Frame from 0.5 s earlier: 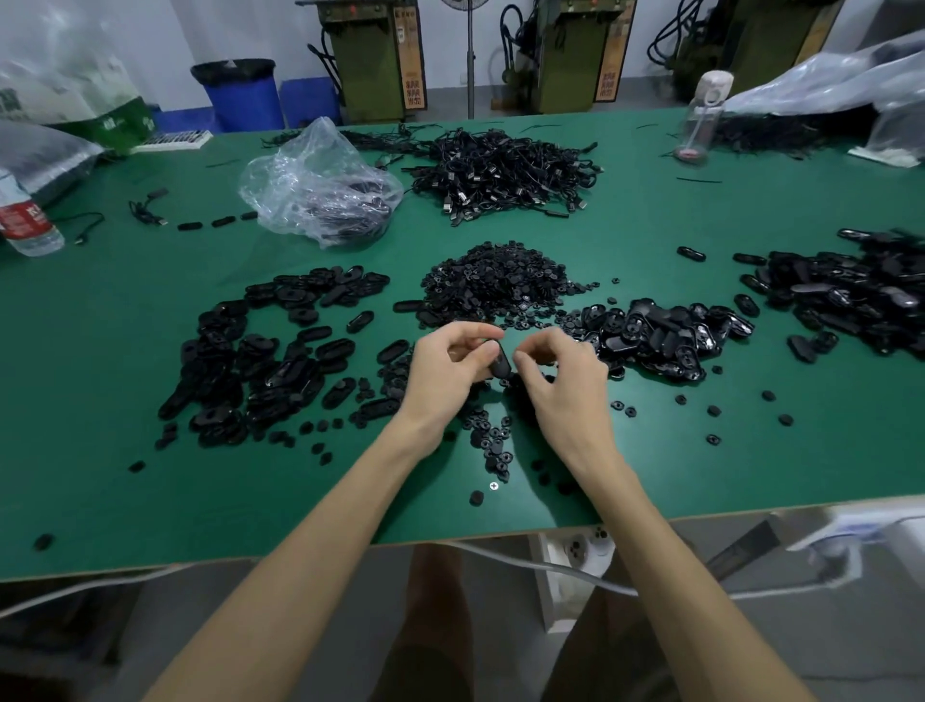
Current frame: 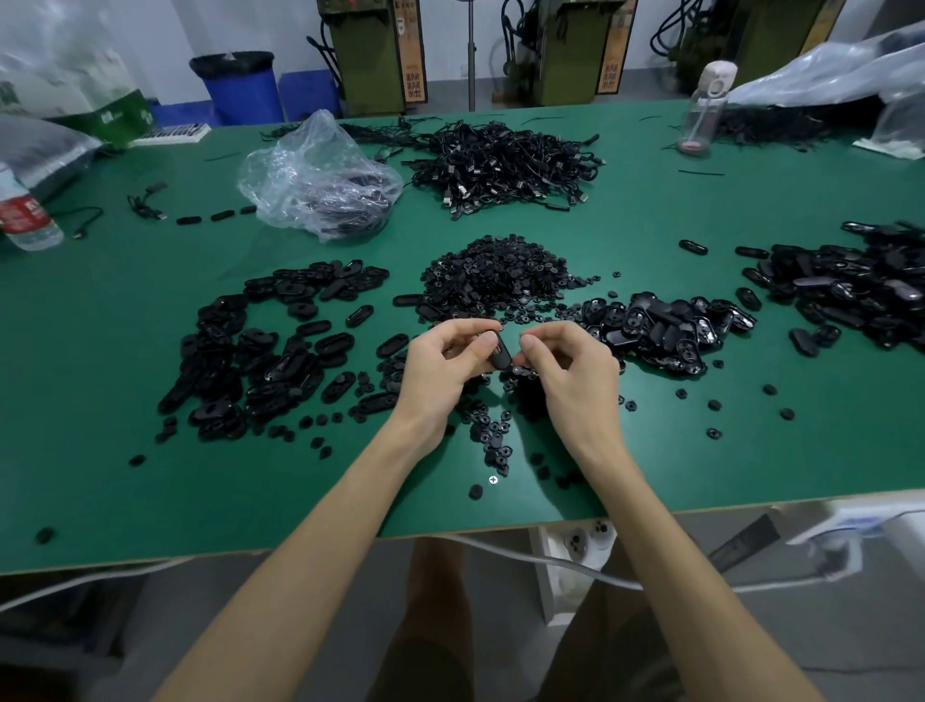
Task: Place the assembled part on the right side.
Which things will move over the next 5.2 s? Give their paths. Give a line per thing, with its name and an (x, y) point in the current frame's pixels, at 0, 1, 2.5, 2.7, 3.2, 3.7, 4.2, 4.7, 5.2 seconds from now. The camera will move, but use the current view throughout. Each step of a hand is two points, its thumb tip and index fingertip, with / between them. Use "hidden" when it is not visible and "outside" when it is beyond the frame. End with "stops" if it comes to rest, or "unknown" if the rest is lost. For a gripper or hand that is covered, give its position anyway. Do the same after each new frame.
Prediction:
black oval plastic shell: (500, 353) (494, 345) (497, 334) (492, 331) (510, 338) (510, 341) (499, 345) (507, 340) hidden
left hand: (492, 340)/(497, 328) (483, 335)/(479, 333) (498, 346)/(491, 335) (489, 342)/(483, 332) (504, 351)/(496, 341) (501, 353)/(497, 340) (494, 356)/(499, 336) (502, 350)/(501, 333) (500, 336)/(518, 332)
right hand: (527, 337)/(522, 338) (514, 348)/(515, 345) (516, 349)/(508, 337) (514, 349)/(500, 319) (523, 341)/(519, 331) (522, 344)/(519, 334) (512, 351)/(512, 346) (521, 346)/(520, 337) (529, 342)/(518, 336)

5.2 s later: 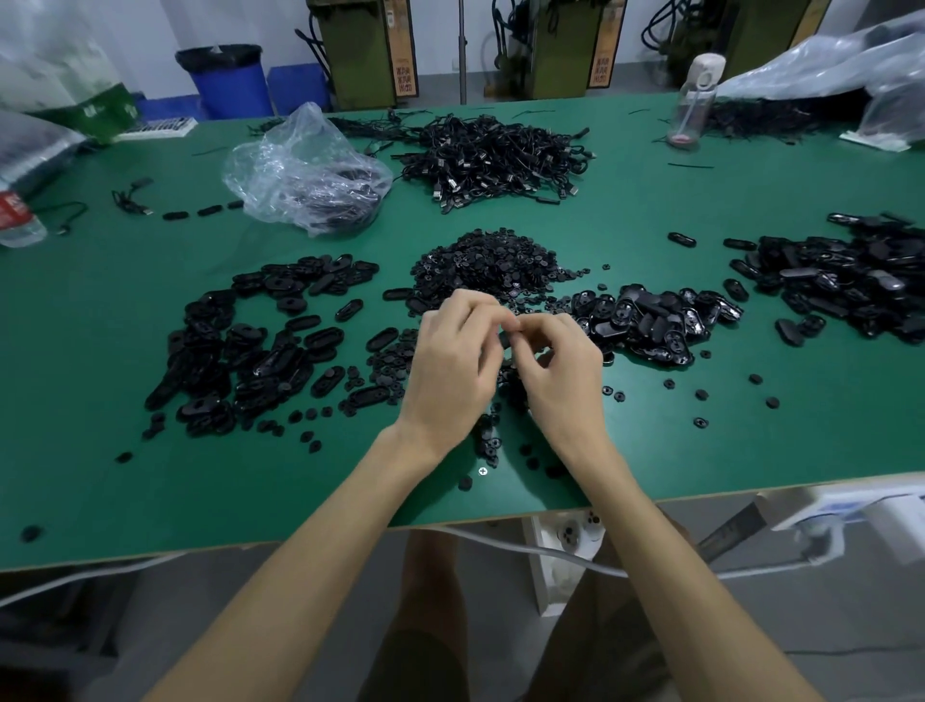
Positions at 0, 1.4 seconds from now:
left hand: (489, 328)/(507, 324) (420, 353)/(445, 346)
right hand: (518, 335)/(507, 329) (637, 304)/(647, 301)

